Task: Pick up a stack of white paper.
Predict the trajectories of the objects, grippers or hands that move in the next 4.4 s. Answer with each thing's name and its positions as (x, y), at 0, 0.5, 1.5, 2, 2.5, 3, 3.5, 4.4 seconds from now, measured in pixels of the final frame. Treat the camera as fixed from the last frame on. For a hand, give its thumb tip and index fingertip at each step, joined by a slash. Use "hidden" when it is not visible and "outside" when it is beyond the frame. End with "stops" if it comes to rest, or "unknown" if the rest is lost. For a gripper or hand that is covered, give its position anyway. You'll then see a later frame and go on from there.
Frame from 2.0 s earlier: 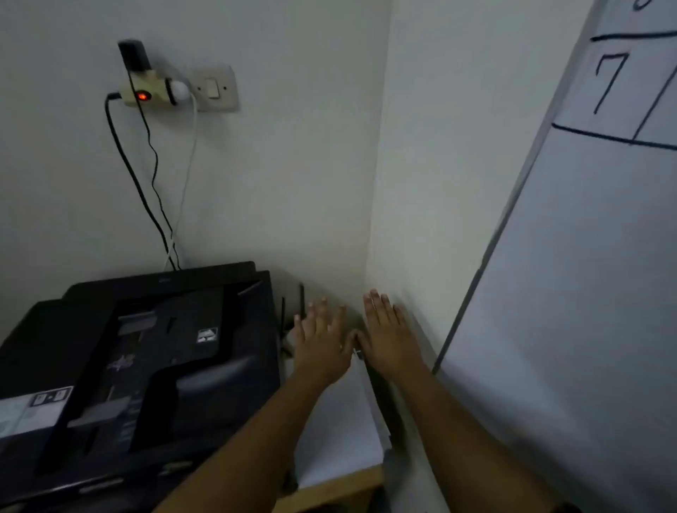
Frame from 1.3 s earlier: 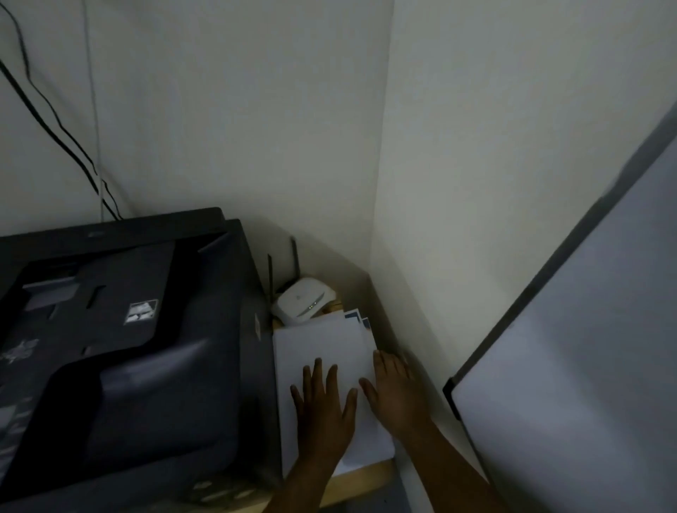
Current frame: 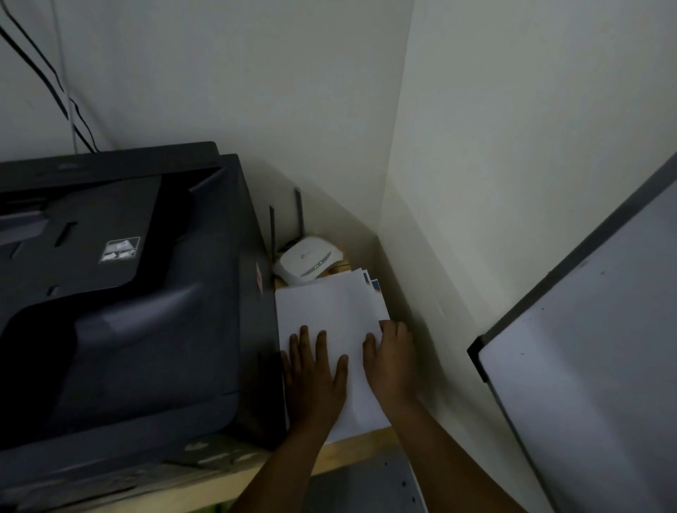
stack of white paper: (334, 349) (334, 348) (348, 302) (347, 134) outside hidden outside outside
left hand: (344, 356)/(321, 334) (344, 355)/(321, 332) (365, 301)/(328, 279) (300, 132)/(237, 117) outside unknown
right hand: (369, 333)/(377, 328) (363, 332)/(371, 325) (385, 289)/(384, 281) (442, 108)/(449, 97) outside outside outside outside

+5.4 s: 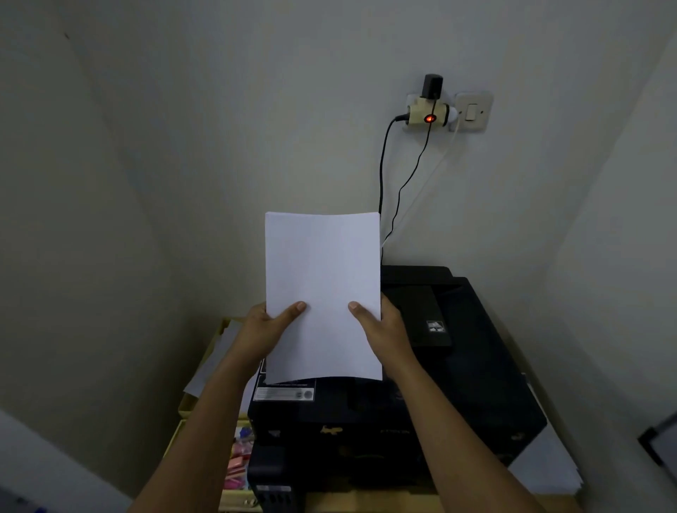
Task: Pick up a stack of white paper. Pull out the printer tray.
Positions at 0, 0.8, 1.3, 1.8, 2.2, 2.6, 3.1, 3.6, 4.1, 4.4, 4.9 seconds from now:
stack of white paper: (324, 296) (385, 377) (406, 482) outside outside outside outside outside outside outside outside
left hand: (303, 302)/(298, 302) (355, 357)/(355, 351) (377, 468)/(371, 454) outside outside outside outside outside outside outside/(344, 512) outside/(350, 492)
right hand: (353, 303)/(356, 290) (429, 374)/(423, 351) (458, 462)/(442, 444) (443, 505)/(431, 503) (427, 500)/(421, 496) (412, 499)/(411, 494) (418, 485)/(412, 483) (407, 482)/(403, 477) (402, 477)/(396, 475) (402, 477)/(395, 486) (404, 482)/(395, 491)

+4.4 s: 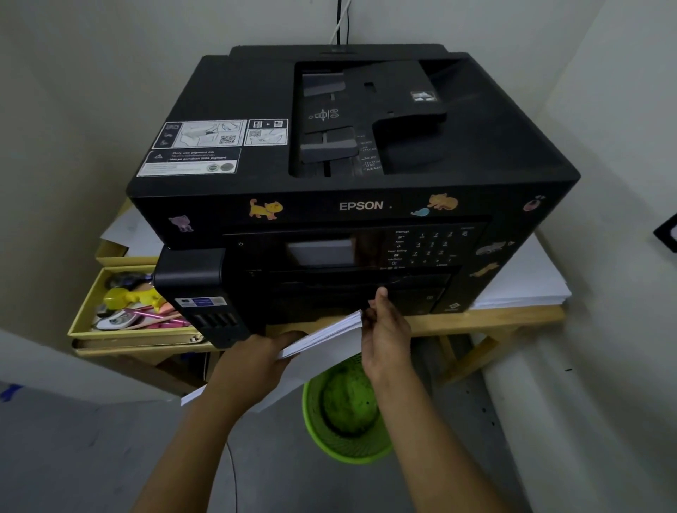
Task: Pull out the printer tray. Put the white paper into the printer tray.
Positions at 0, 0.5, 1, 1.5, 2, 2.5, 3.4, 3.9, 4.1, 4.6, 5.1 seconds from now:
stack of white paper: (305, 358) (307, 357) (313, 360) (315, 353) (317, 350) (322, 345) (323, 407) (324, 426) (321, 444) (319, 401) (347, 170)
black printer paper tray: (349, 298) (349, 299) (366, 302) (369, 302) (372, 306) (375, 305) (352, 334) (352, 343) (352, 343) (345, 335) (345, 335)
left hand: (294, 351)/(305, 332) (303, 349)/(310, 309) (300, 353)/(289, 293) (302, 345)/(294, 296) (307, 340)/(302, 295) (311, 335)/(304, 311) (308, 403)/(306, 367) (311, 423)/(317, 383) (304, 441)/(315, 412) (271, 415)/(259, 374) (244, 116)/(230, 102)
right hand: (374, 292)/(366, 302) (377, 295)/(366, 307) (393, 312)/(410, 299) (400, 306)/(393, 297) (397, 325)/(396, 315) (387, 331)/(398, 309) (397, 392)/(407, 369) (398, 408)/(409, 381) (399, 420)/(410, 381) (414, 371)/(426, 322) (466, 189)/(438, 159)

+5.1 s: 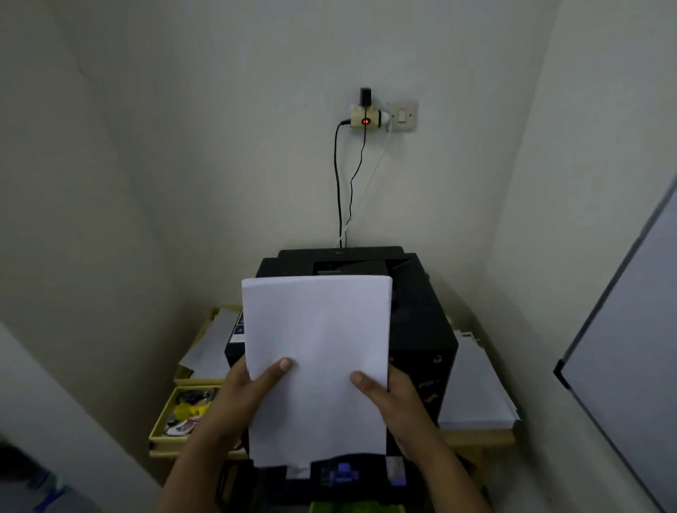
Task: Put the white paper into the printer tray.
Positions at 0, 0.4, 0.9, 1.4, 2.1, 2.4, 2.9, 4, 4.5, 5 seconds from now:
stack of white paper: (317, 368) (300, 284) (282, 279) (285, 278) (293, 281) (310, 295) (342, 324) (332, 422) (320, 474) (332, 509)
left hand: (289, 361)/(284, 348) (281, 283)/(277, 279) (266, 276)/(260, 272) (271, 282)/(265, 279) (279, 284)/(274, 273) (294, 298)/(292, 289) (325, 324)/(318, 314) (312, 422)/(297, 397) (306, 465)/(298, 452) (294, 479)/(304, 500)
right hand: (357, 374)/(354, 358) (332, 293)/(333, 281) (313, 284)/(315, 273) (328, 281)/(338, 272) (337, 261)/(352, 250) (363, 252)/(379, 241) (398, 272)/(411, 266) (377, 402)/(372, 377) (356, 431)/(355, 420) (370, 488)/(373, 481)

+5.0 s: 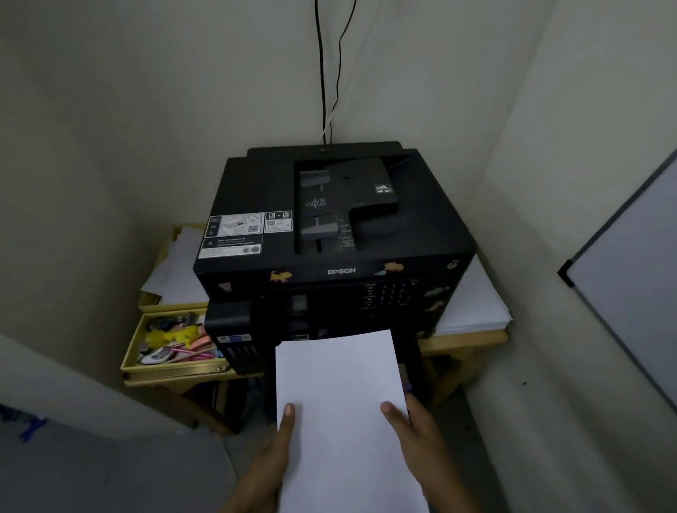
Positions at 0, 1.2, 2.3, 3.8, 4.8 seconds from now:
left hand: (298, 400)/(309, 417) (290, 422)/(297, 435) (299, 407)/(308, 426) (308, 417)/(310, 421) (308, 398)/(299, 405)
right hand: (384, 401)/(382, 391) (383, 416)/(386, 398) (393, 420)/(389, 401) (390, 377)/(389, 381) (388, 379)/(383, 373)

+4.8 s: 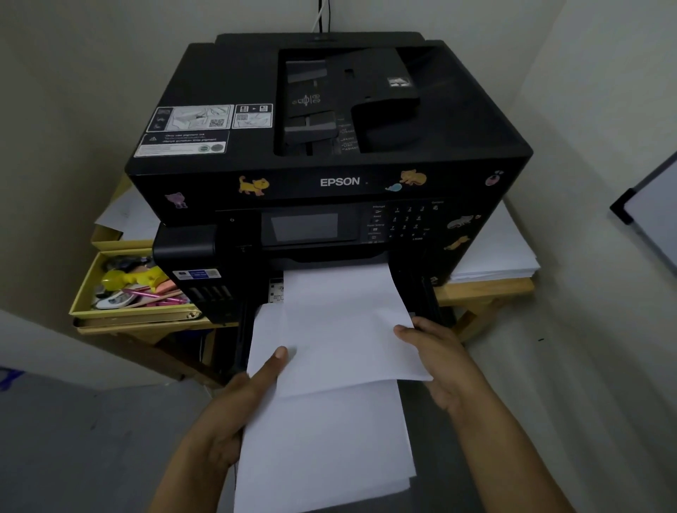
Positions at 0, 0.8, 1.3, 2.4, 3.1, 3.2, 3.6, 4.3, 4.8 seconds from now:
stack of white paper: (338, 370) (339, 365) (338, 363) (335, 359) (321, 373) (318, 374) (320, 373) (322, 370) (326, 364)
left hand: (292, 350)/(284, 358) (293, 346)/(299, 361) (287, 345)/(296, 361) (288, 331)/(294, 351) (259, 381)/(272, 400) (260, 375)/(268, 408) (260, 381)/(265, 405) (278, 395)/(276, 389) (290, 341)/(280, 355)
right hand: (396, 329)/(390, 321) (395, 328)/(389, 326) (404, 323)/(396, 308) (397, 315)/(387, 308) (383, 318)/(398, 293) (382, 323)/(387, 301) (392, 323)/(390, 313) stops

